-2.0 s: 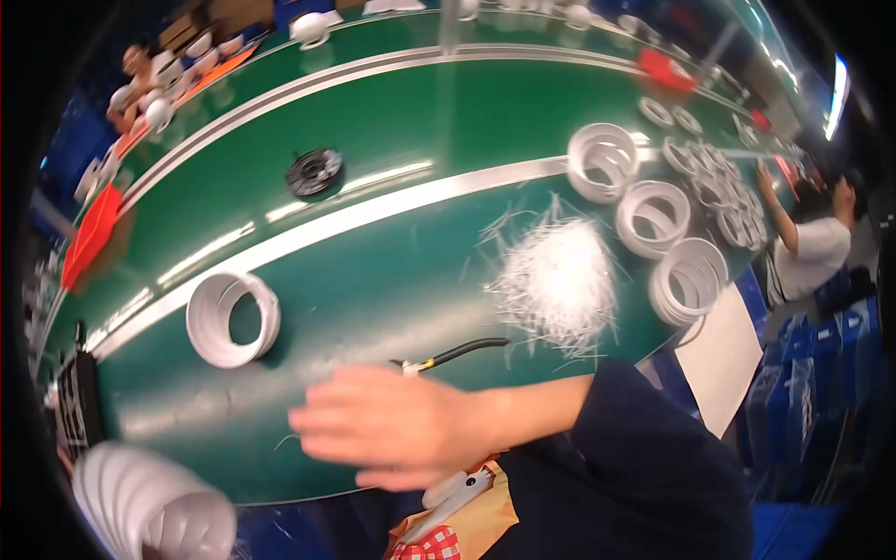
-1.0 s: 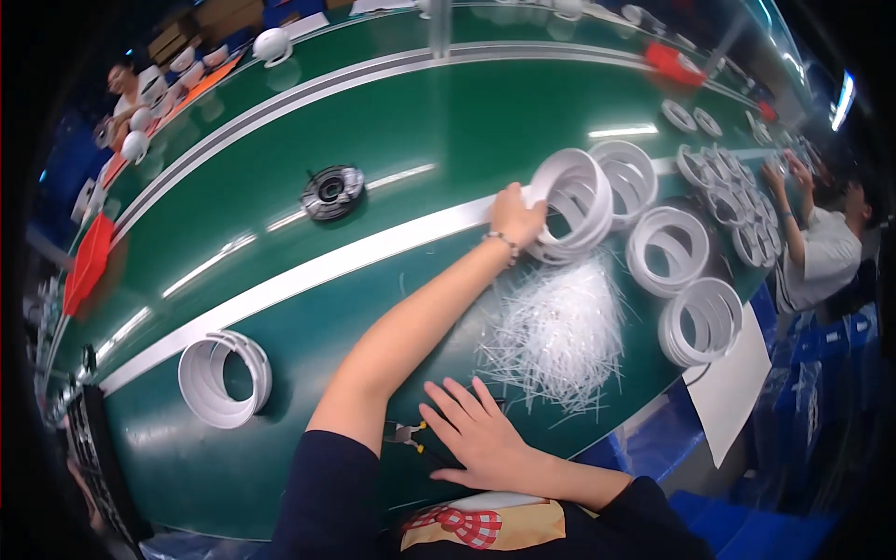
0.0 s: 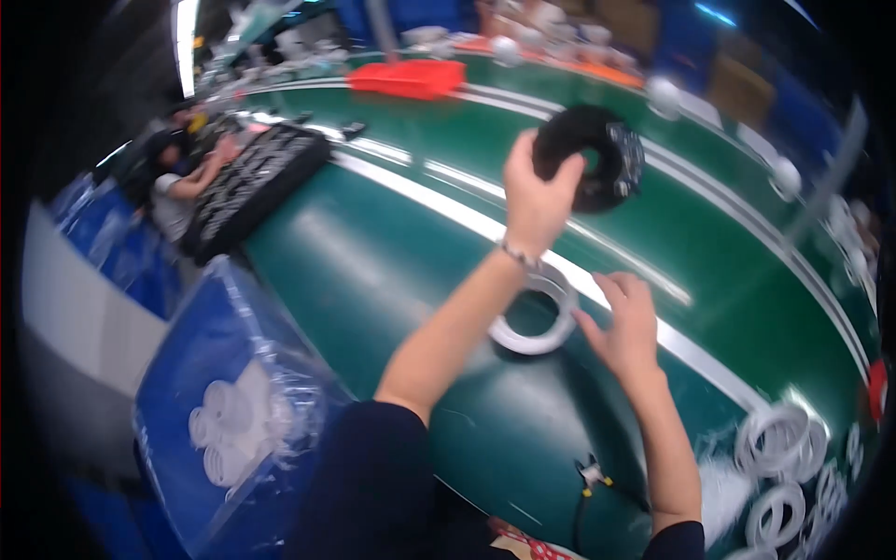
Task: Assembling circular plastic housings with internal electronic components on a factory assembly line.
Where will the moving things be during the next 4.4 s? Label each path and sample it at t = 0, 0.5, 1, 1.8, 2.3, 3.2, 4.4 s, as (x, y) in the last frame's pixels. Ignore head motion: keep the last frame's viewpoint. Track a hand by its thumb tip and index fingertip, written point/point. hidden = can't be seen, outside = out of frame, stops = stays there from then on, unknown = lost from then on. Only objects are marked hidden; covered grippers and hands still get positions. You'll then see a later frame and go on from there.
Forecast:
black disc with circuit board: (588, 158) (500, 163) (533, 187) (664, 276) (672, 309) (653, 353) (652, 355)
white plastic housing ring: (531, 311) (523, 315) (612, 326) (622, 403) (695, 372) (649, 356) (650, 355)
left hand: (583, 160)/(566, 136) (495, 169)/(481, 149) (521, 193)/(511, 173) (644, 275)/(651, 251) (648, 312)/(658, 294) (629, 288)/(676, 320) (629, 296)/(675, 319)
right hand: (588, 311)/(601, 282) (542, 279)/(539, 270) (631, 285)/(626, 267) (589, 444)/(621, 365) (666, 395)/(748, 329) (633, 402)/(718, 303) (623, 383)/(713, 329)

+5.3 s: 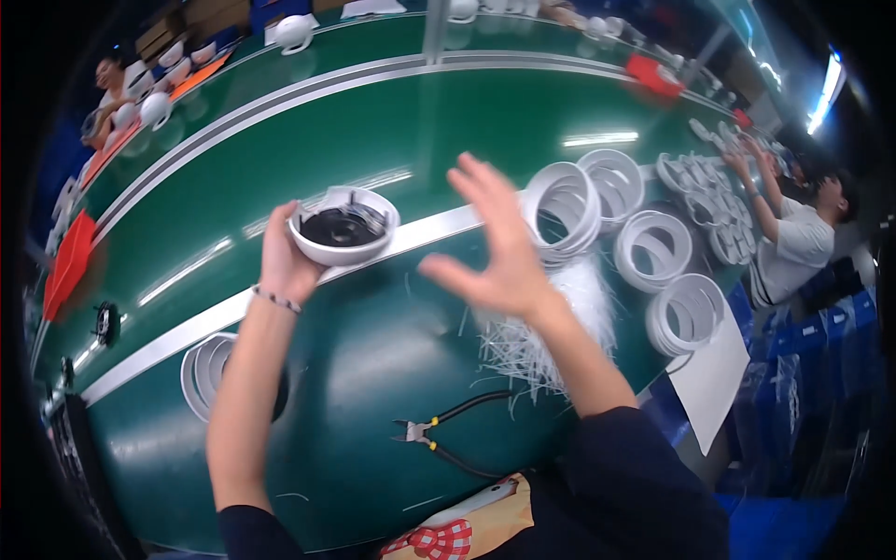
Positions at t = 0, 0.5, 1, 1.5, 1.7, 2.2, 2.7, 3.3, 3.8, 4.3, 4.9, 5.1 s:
black disc with circuit board: (343, 225) (401, 182) stops
white plastic housing ring: (343, 228) (400, 182) stops
white plastic housing ring: (563, 204) (571, 198) (382, 302) (571, 207) stops
black disc with circuit board: (105, 322) (105, 322) (105, 322) (105, 322) (105, 322) (105, 322) (139, 280) hidden hidden (218, 253) (244, 267) (244, 265)
white plastic housing ring: (224, 378) (224, 378) (224, 378) (224, 378) (224, 378) (224, 378) (224, 378) hidden hidden (379, 348) (393, 311) (397, 222)
left hand: (293, 199)/(333, 204) (246, 189)/(248, 189) (136, 313)/(139, 309) (145, 303)/(149, 294) (141, 305)/(145, 297) (138, 310)/(140, 301) (162, 293)/(174, 297) (359, 223)/(370, 230) (330, 201)/(343, 204) (187, 331)/(194, 304) (275, 297)/(252, 252) (278, 298)/(245, 253)
right hand: (432, 268)/(457, 176) (607, 163)/(612, 160) (438, 293)/(420, 245) (611, 215)/(609, 179) (612, 217)/(608, 184) (597, 207)/(606, 179) (425, 380)/(413, 326) (282, 425)/(289, 403) (342, 402)/(349, 391) (442, 370)/(444, 367) (404, 355)/(378, 251) (384, 247)/(407, 188)

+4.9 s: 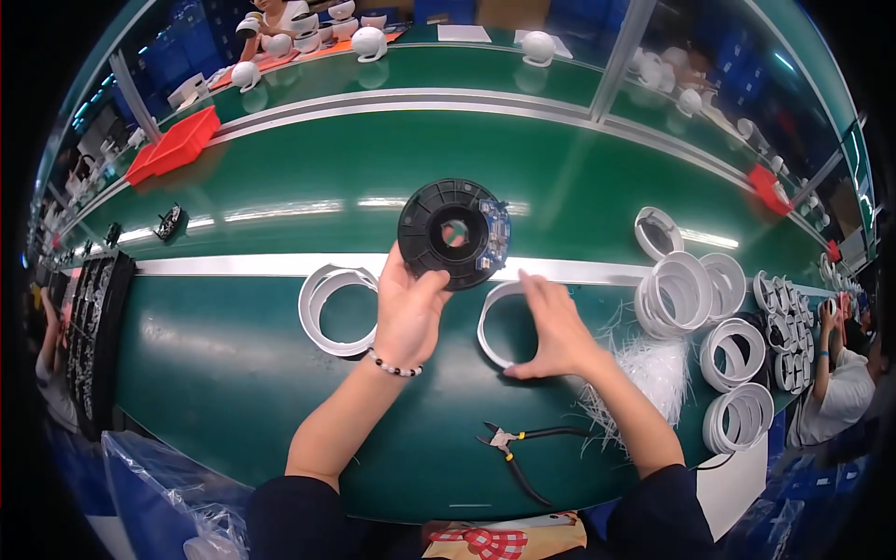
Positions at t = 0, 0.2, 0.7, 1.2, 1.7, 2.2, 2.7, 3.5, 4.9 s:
black disc with circuit board: (454, 234) (449, 232) (450, 272) (450, 280) (446, 304) (452, 317) (468, 294) (471, 301) (468, 310)
white plastic housing ring: (517, 328) (556, 255) (465, 270) (494, 280) (460, 294) (466, 288) (481, 289) (476, 295) (466, 309)
left hand: (447, 272)/(438, 225) (445, 274)/(430, 222) (391, 232)/(466, 233) (410, 285)/(469, 246) (400, 262)/(455, 244) (419, 247)/(479, 266) (419, 260)/(472, 256) (420, 257)/(476, 261) (426, 254)/(487, 267)
right hand: (513, 368)/(528, 273) (559, 271)/(572, 231) (445, 338)/(516, 215) (493, 333)/(524, 218) (440, 350)/(498, 236) (444, 325)/(503, 240) (458, 323)/(513, 251) (474, 361)/(509, 238) (463, 371)/(496, 250)

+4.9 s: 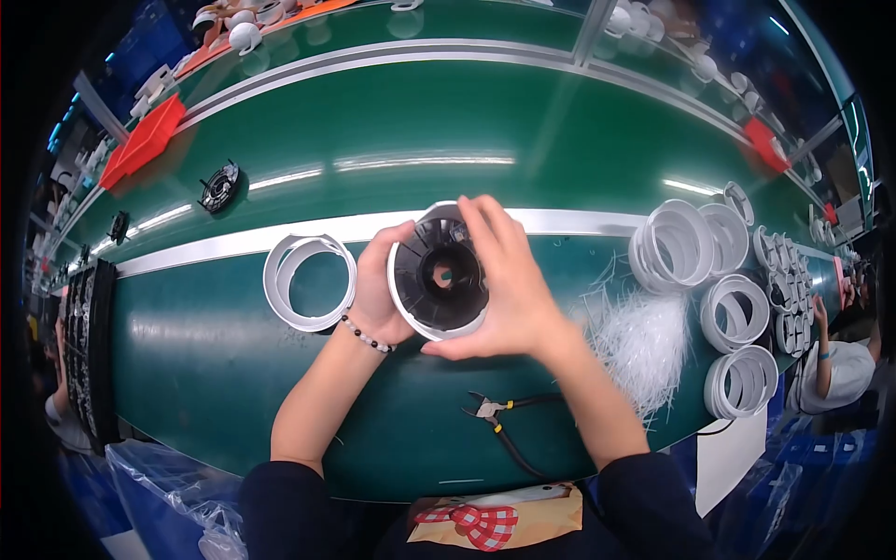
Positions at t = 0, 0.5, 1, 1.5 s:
black disc with circuit board: (442, 273) (447, 274) (464, 224) (464, 169)
white plastic housing ring: (441, 272) (447, 274) (464, 223) (464, 169)
left hand: (392, 213)/(462, 223) (403, 251)/(464, 228) (418, 175)/(464, 189) (417, 136)/(417, 144)
right hand: (443, 341)/(470, 203) (431, 330)/(497, 209) (474, 320)/(535, 216) (695, 210)/(701, 183)

